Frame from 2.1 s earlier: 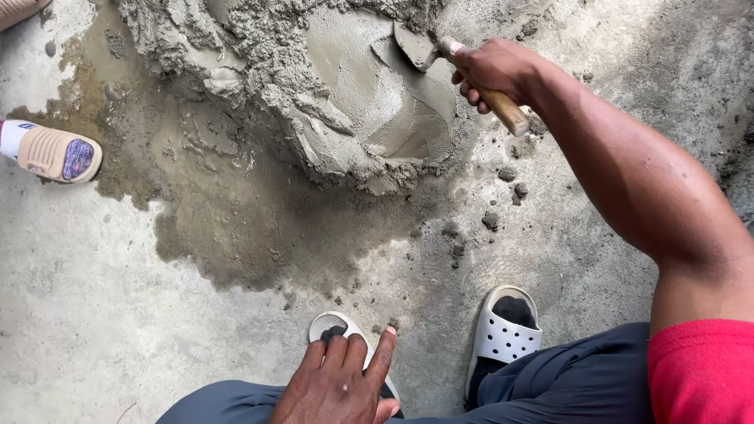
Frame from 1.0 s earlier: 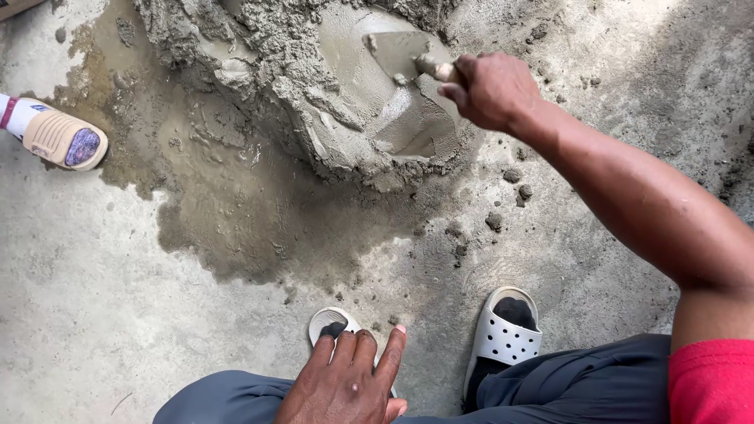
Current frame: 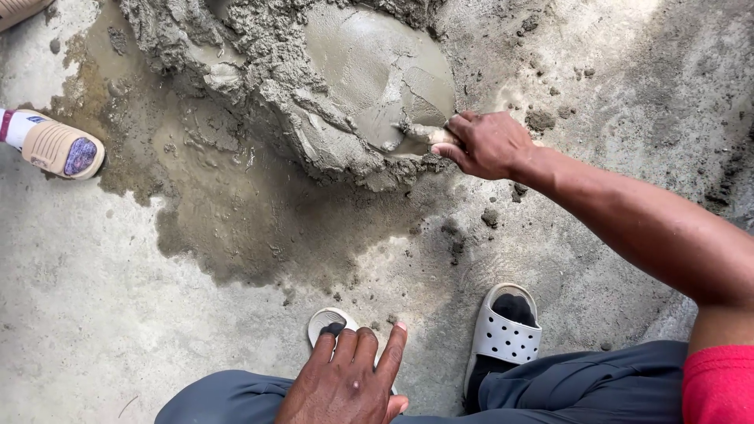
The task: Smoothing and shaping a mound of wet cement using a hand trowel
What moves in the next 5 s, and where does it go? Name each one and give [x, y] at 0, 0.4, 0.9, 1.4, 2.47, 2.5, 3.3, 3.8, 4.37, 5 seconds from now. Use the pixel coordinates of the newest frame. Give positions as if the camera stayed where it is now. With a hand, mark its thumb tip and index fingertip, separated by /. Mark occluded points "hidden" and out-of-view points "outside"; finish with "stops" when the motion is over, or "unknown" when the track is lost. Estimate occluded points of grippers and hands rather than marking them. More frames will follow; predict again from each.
hand trowel with wooden handle: [419, 133] [435, 86] [468, 75] [438, 58] [380, 18] [382, 16] [419, 14] [444, 21] [456, 27] [480, 41]
right hand: [435, 146]/[465, 143] [456, 103]/[481, 109] [478, 91]/[480, 103] [448, 72]/[456, 93] [386, 28]/[423, 50] [388, 26]/[423, 48] [417, 25]/[454, 55] [451, 31]/[458, 51] [469, 41]/[471, 64] [491, 51]/[491, 76]

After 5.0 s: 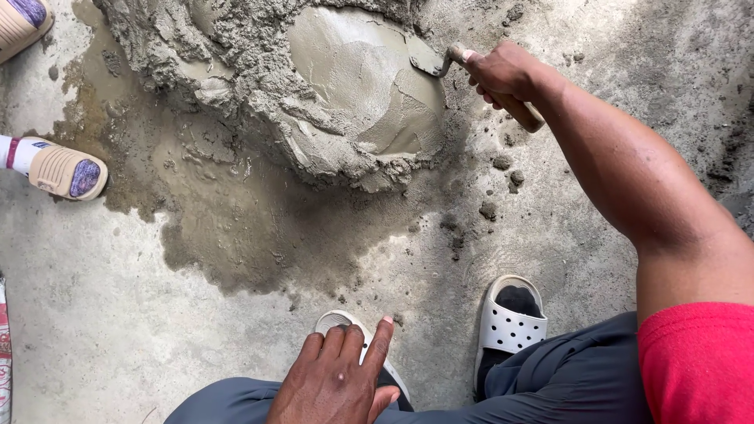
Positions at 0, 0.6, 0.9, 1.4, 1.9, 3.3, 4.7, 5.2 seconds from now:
hand trowel with wooden handle: [458, 54] [471, 36] [465, 44] [441, 46] [475, 47] [490, 84] [464, 83] [465, 129]
right hand: [470, 62]/[472, 85] [480, 39]/[479, 65] [473, 50]/[474, 77] [450, 55]/[457, 81] [485, 48]/[484, 77] [498, 88]/[496, 112] [469, 86]/[462, 111] [468, 134]/[464, 156]

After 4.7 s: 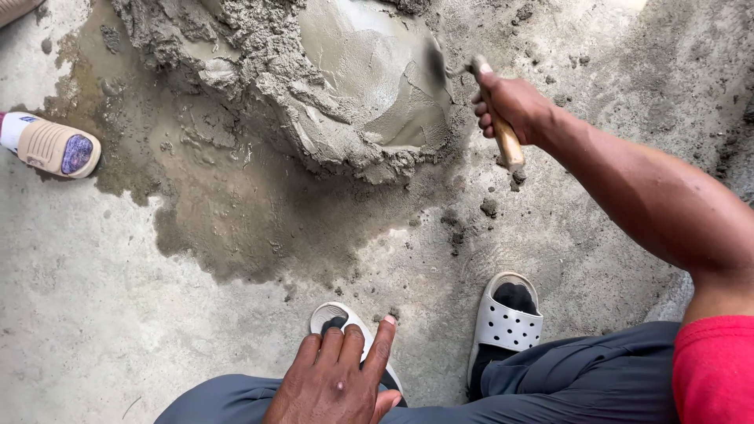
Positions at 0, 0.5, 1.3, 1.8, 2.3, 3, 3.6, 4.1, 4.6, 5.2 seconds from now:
hand trowel with wooden handle: [478, 68] [474, 118] [436, 95] [491, 71] [477, 80] [412, 74] [394, 108] [383, 105] [403, 68] [361, 80]
right hand: [483, 72]/[474, 99] [476, 124]/[470, 146] [429, 118]/[430, 130] [492, 83]/[486, 104] [480, 91]/[476, 116] [413, 101]/[422, 119] [408, 125]/[435, 134] [390, 119]/[423, 125] [411, 88]/[444, 101] [366, 96]/[399, 107]

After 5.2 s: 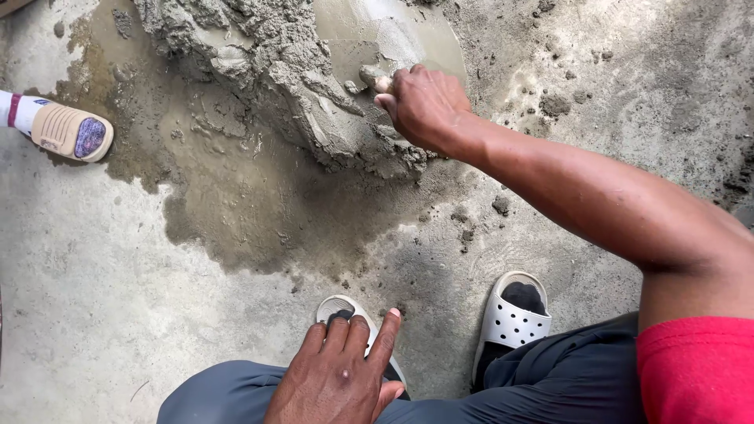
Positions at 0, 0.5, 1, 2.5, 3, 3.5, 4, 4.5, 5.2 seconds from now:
hand trowel with wooden handle: [373, 77] [408, 39] [360, 58] [352, 21] [386, 10] [414, 11] [442, 25] [462, 37] [422, 13]
right hand: [378, 92]/[411, 104] [416, 54]/[443, 75] [368, 76]/[393, 96] [357, 39]/[381, 53] [386, 24]/[413, 50] [413, 22]/[437, 54] [446, 39]/[459, 62] [470, 52]/[481, 74] [429, 23]/[446, 42]

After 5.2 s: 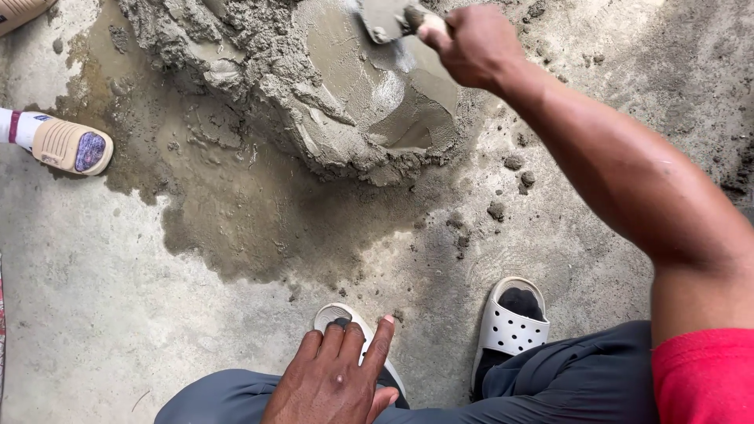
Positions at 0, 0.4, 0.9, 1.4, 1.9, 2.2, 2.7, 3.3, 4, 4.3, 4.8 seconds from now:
hand trowel with wooden handle: [416, 18] [407, 5] [447, 18] [458, 35] [470, 43] [462, 59] [454, 41] [402, 25] [348, 20] [333, 37] [340, 50]
left hand: [394, 392]/[385, 317] [391, 391]/[383, 320] [393, 393]/[385, 320] [394, 390]/[384, 317] [383, 395]/[378, 320] [350, 362]/[376, 328] [370, 362]/[373, 326] [375, 373]/[371, 330] [385, 386]/[371, 328] stops
right hand: [423, 27]/[441, 45] [417, 7]/[441, 26] [456, 30]/[466, 55] [468, 50]/[475, 68] [483, 54]/[489, 83] [473, 74]/[469, 91] [463, 47]/[457, 57] [407, 38]/[404, 62] [350, 31]/[377, 63] [339, 48]/[372, 71] [358, 59]/[380, 66]

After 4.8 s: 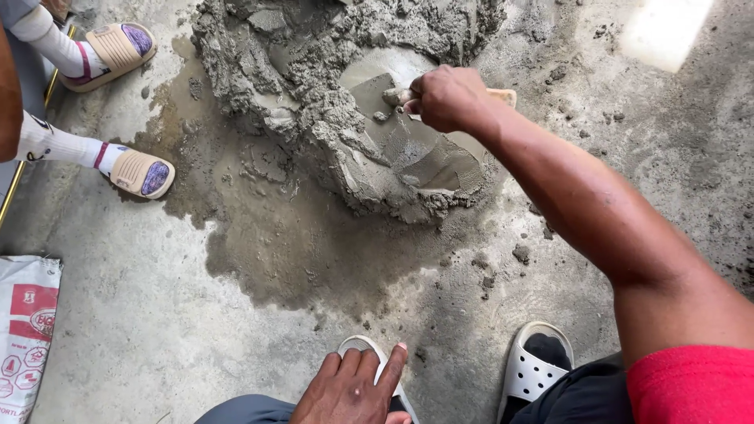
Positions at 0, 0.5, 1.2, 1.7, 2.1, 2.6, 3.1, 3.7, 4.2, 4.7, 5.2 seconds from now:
hand trowel with wooden handle: [394, 97] [396, 69] [445, 62] [461, 76] [468, 81] [478, 90] [490, 93] [500, 100] [516, 103] [506, 98] [477, 82]
right hand: [408, 105]/[428, 111] [404, 77]/[432, 95] [447, 71]/[473, 92] [469, 85]/[474, 104] [476, 92]/[484, 112] [488, 104]/[491, 122] [497, 106]/[501, 126] [509, 114]/[513, 134] [522, 111]/[520, 135] [511, 104]/[506, 126] [491, 92]/[486, 118]

